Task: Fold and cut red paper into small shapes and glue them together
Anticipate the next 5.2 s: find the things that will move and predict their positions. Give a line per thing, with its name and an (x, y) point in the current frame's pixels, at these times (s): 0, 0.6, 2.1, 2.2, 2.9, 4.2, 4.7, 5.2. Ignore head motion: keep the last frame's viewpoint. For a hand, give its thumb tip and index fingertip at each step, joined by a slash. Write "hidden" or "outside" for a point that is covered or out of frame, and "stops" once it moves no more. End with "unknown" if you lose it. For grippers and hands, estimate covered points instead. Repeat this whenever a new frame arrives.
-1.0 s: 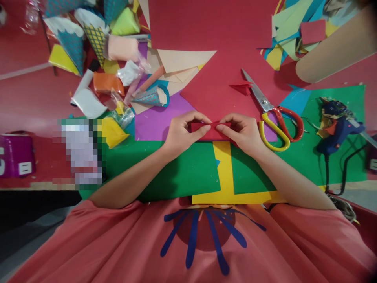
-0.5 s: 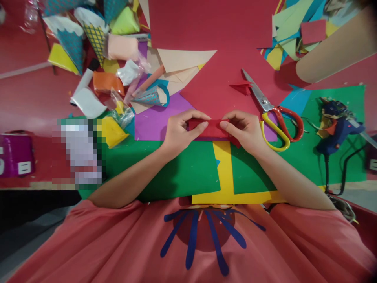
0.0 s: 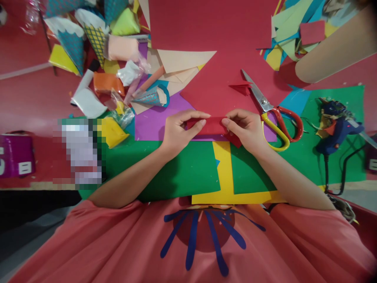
small red paper sheet: (214, 127) (213, 132) (214, 127) (214, 127) (214, 129) (215, 142) (212, 128) (215, 123)
left hand: (205, 120)/(209, 118) (209, 126)/(214, 124) (206, 120)/(210, 118) (206, 120)/(210, 119) (207, 122)/(210, 122) (212, 136)/(210, 126) (217, 134)/(210, 108) (209, 124)/(202, 104)
right hand: (220, 119)/(225, 125) (216, 124)/(220, 128) (219, 120)/(223, 126) (219, 120)/(223, 126) (218, 123)/(224, 128) (217, 138)/(219, 140) (221, 127)/(223, 131) (220, 124)/(225, 127)

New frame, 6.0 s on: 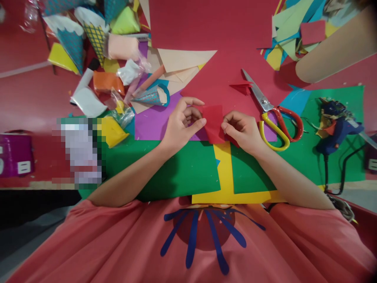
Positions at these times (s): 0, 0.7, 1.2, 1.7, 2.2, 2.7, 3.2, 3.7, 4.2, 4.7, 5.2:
small red paper sheet: (214, 124) (212, 126) (214, 123) (216, 122) (217, 121) (217, 119) (217, 119) (219, 117) (218, 119) (207, 116) (202, 112)
left hand: (208, 120)/(201, 106) (205, 116)/(197, 102) (208, 114)/(202, 114) (214, 121)/(202, 131) (215, 122)/(202, 134) (217, 123)/(204, 135) (216, 124)/(202, 134) (216, 124)/(204, 134) (218, 129)/(204, 139) (214, 126)/(207, 135) (214, 120)/(204, 133)
right hand: (217, 124)/(224, 128) (218, 126)/(224, 129) (220, 123)/(225, 127) (219, 122)/(227, 126) (221, 118)/(228, 124) (223, 116)/(229, 121) (223, 116)/(229, 122) (226, 113)/(231, 120) (225, 116)/(229, 122) (222, 120)/(220, 129) (217, 129)/(219, 135)

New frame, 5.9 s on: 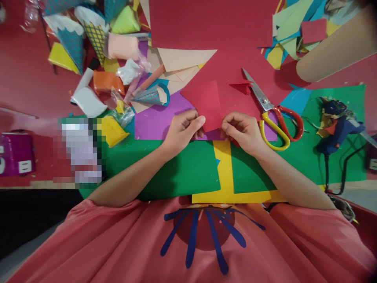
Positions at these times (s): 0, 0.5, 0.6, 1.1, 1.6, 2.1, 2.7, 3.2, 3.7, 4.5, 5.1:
small red paper sheet: (208, 107) (211, 104) (211, 104) (212, 101) (225, 113) (225, 113) (224, 116) (223, 124) (219, 114) (220, 121) (225, 127)
left hand: (210, 115)/(200, 130) (213, 118)/(201, 130) (212, 118)/(201, 130) (214, 121)/(203, 130) (218, 131)/(205, 140) (217, 131)/(205, 139) (217, 132)/(207, 137) (221, 136)/(211, 139) (214, 118)/(210, 134) (216, 126)/(214, 129) (213, 131)/(222, 122)
right hand: (218, 125)/(225, 130) (221, 121)/(226, 127) (221, 121)/(226, 127) (223, 120)/(228, 126) (235, 111)/(232, 125) (238, 108)/(234, 126) (220, 124)/(224, 130) (211, 132)/(227, 141) (220, 122)/(219, 129) (218, 123)/(217, 119) (224, 120)/(224, 121)

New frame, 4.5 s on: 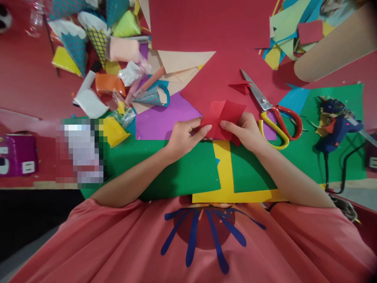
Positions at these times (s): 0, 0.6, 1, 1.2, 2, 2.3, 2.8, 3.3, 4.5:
small red paper sheet: (220, 120) (225, 126) (227, 127) (226, 127) (219, 139) (218, 138) (215, 128) (224, 120) (225, 110)
left hand: (215, 125)/(214, 129) (213, 130)/(221, 121) (213, 135)/(222, 131) (212, 132)/(220, 133) (211, 132)/(208, 136) (209, 133)/(208, 136) (212, 120)/(202, 127) (215, 116)/(207, 123) (215, 114)/(207, 122)
right hand: (217, 122)/(217, 118) (223, 119)/(223, 120) (226, 118)/(225, 119) (225, 118)/(223, 118) (214, 132)/(217, 132) (214, 133)/(217, 132) (217, 125)/(214, 124) (223, 109)/(216, 112) (221, 112)/(222, 120)

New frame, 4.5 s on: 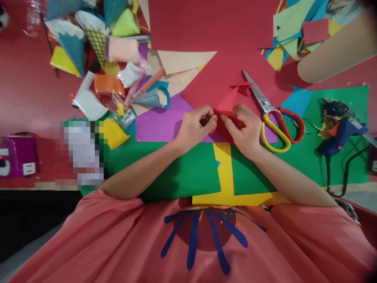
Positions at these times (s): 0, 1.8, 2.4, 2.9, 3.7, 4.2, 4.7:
small red paper sheet: (226, 112) (222, 107) (224, 119) stops
left hand: (216, 116)/(207, 124) (212, 107)/(209, 120) (212, 110)/(208, 129) (219, 123)/(211, 124) (218, 119)/(211, 121) (221, 120)/(214, 122) (215, 111)/(210, 123)
right hand: (222, 115)/(223, 123) (245, 108)/(242, 92) (221, 115)/(223, 114) (222, 115)/(226, 113) (220, 117)/(223, 114) (222, 112)/(227, 111) (222, 113)/(226, 112)

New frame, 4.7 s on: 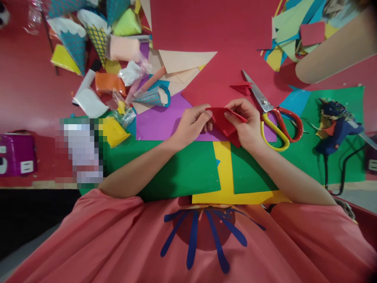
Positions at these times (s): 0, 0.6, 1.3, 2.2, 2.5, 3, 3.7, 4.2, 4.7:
left hand: (215, 109)/(210, 122) (213, 105)/(212, 122) (213, 103)/(210, 123) (208, 107)/(204, 124) (211, 110)/(209, 122) (218, 118)/(216, 116) (216, 110)/(214, 112) (219, 117)/(217, 119) (215, 109)/(208, 116)
right hand: (222, 112)/(226, 111) (222, 113)/(223, 111) (222, 115)/(219, 113) (238, 104)/(228, 105) (228, 111)/(225, 113) (227, 115)/(224, 113) (232, 110)/(230, 110) (225, 114)/(224, 116) (229, 109)/(227, 111)

